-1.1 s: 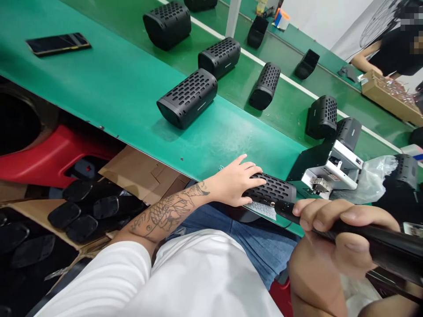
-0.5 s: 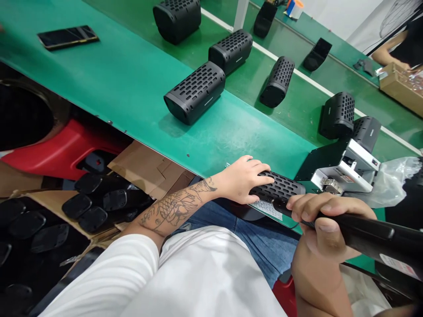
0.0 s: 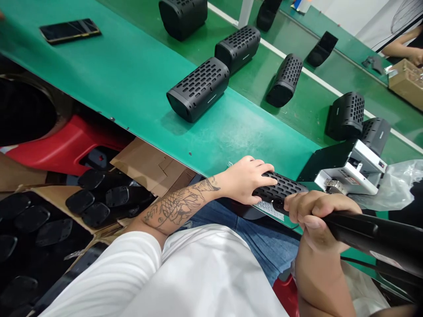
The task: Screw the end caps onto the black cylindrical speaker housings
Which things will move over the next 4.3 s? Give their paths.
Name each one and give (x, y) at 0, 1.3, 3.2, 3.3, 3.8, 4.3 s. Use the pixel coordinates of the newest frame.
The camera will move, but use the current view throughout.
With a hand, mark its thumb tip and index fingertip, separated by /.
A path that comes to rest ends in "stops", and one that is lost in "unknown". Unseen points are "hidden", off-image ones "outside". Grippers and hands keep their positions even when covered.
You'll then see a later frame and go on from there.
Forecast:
black electric screwdriver: (360, 232) (412, 262) (277, 175) (274, 175) (280, 178) outside
black perforated speaker housing: (278, 191) (277, 190) (291, 62) (295, 61) (298, 77) (298, 77)
black perforated speaker housing: (285, 80) (285, 80) (285, 80) (285, 80) (307, 83) (309, 105)
left hand: (259, 195)/(274, 183) (248, 198)/(259, 164) (284, 62)/(274, 66) (285, 65)/(274, 68) (310, 109)/(302, 84) (295, 116)/(286, 96)
right hand: (302, 216)/(316, 221) (402, 261)/(391, 237) (284, 168)/(273, 165) (278, 167)/(268, 165) (287, 175)/(273, 172) (389, 204)/(396, 204)

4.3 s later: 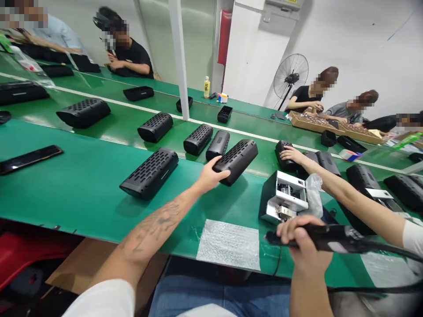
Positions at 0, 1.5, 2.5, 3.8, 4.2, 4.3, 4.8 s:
black electric screwdriver: (317, 238) (313, 266) hidden (273, 311) (273, 316) outside (308, 287)
black perforated speaker housing: (236, 161) (225, 247) (220, 249) (220, 249) (220, 249) (220, 249) (229, 244)
left hand: (229, 172)/(222, 158) (247, 283)/(249, 257) (217, 250)/(224, 255) (227, 265)/(234, 270) (229, 262)/(231, 265) (233, 266)/(237, 272) (204, 240)/(210, 240)
right hand: (292, 226)/(295, 224) (368, 284)/(348, 269) unknown

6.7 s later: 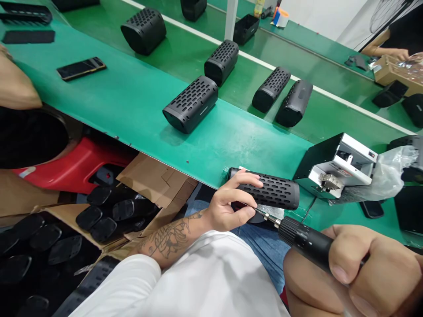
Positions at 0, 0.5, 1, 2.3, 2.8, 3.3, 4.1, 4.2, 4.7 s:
black electric screwdriver: hidden hidden hidden outside (422, 193) (317, 214) (279, 210) (283, 213) outside
black perforated speaker housing: (264, 188) (262, 189) (263, 190) (263, 188) (265, 189) (261, 188) (256, 187) (257, 188) (256, 193)
left hand: (255, 211)/(253, 210) (255, 216)/(256, 217) (240, 205)/(252, 173) (237, 199)/(247, 170) (240, 200)/(248, 169) (243, 202)/(250, 169) (246, 204)/(251, 171) (245, 203)/(250, 171) (244, 239)/(254, 228)

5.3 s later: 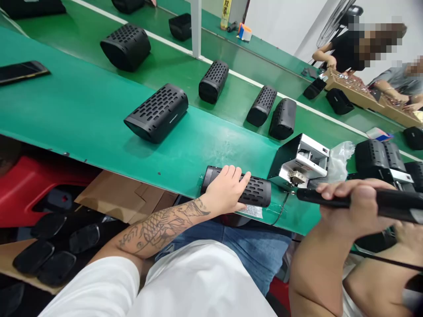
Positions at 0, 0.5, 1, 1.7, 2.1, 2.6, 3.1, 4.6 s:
black electric screwdriver: (367, 202) (334, 218) (326, 216) (341, 216) (351, 178) (324, 228) (298, 216) (317, 223)
left hand: (244, 205)/(247, 173) (245, 205)/(247, 174) (246, 204)/(247, 174) (248, 206)/(247, 174) (244, 209)/(250, 181) (219, 210)/(220, 172) (220, 208)/(221, 175) (222, 209)/(222, 177)
right hand: (354, 188)/(354, 191) (299, 207)/(305, 208) (286, 206)/(298, 208) (318, 205)/(327, 200) (332, 164)/(339, 171) (315, 227)/(319, 214) (252, 211)/(266, 212) (333, 230)/(332, 213)

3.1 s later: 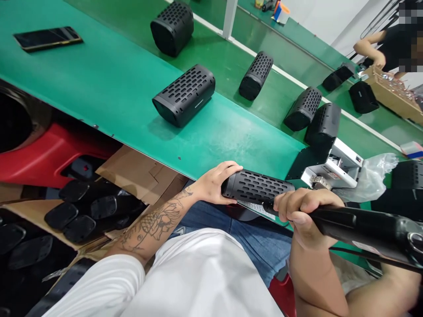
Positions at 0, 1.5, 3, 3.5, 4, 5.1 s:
black electric screwdriver: (354, 229) (378, 242) hidden hidden (320, 206) (406, 197)
black perforated speaker housing: (258, 188) (263, 190) (269, 155) (311, 89) (313, 106) (313, 106)
black perforated speaker housing: (256, 75) (256, 75) (256, 75) (256, 75) (309, 53) (254, 188)
left hand: (235, 201)/(244, 168) (237, 202)/(244, 170) (240, 169)/(228, 145) (295, 98)/(281, 105) (283, 95)/(263, 83) (225, 197)/(232, 167)
right hand: (291, 213)/(305, 217) (416, 257)/(393, 233) unknown

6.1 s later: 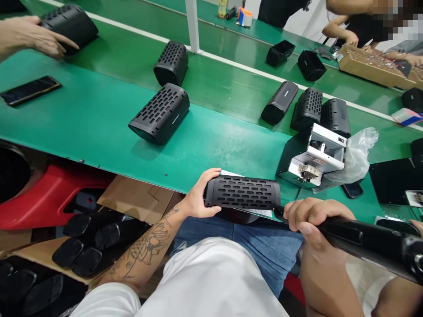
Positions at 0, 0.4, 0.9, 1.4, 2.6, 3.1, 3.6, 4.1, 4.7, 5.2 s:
black electric screwdriver: (354, 236) (359, 226) (375, 173) hidden (371, 182) (371, 184) (334, 202) (272, 232) (273, 232) (390, 167)
left hand: (220, 207)/(220, 174) (221, 211)/(219, 174) (224, 217)/(219, 174) (226, 216)/(222, 174) (230, 219)/(224, 174) (231, 217)/(226, 174) (234, 216)/(227, 174) (234, 215)/(227, 173) (234, 211)/(229, 173) (240, 246)/(244, 229)
right hand: (298, 222)/(313, 229) (319, 218)/(332, 218) (350, 156)/(364, 163) unknown

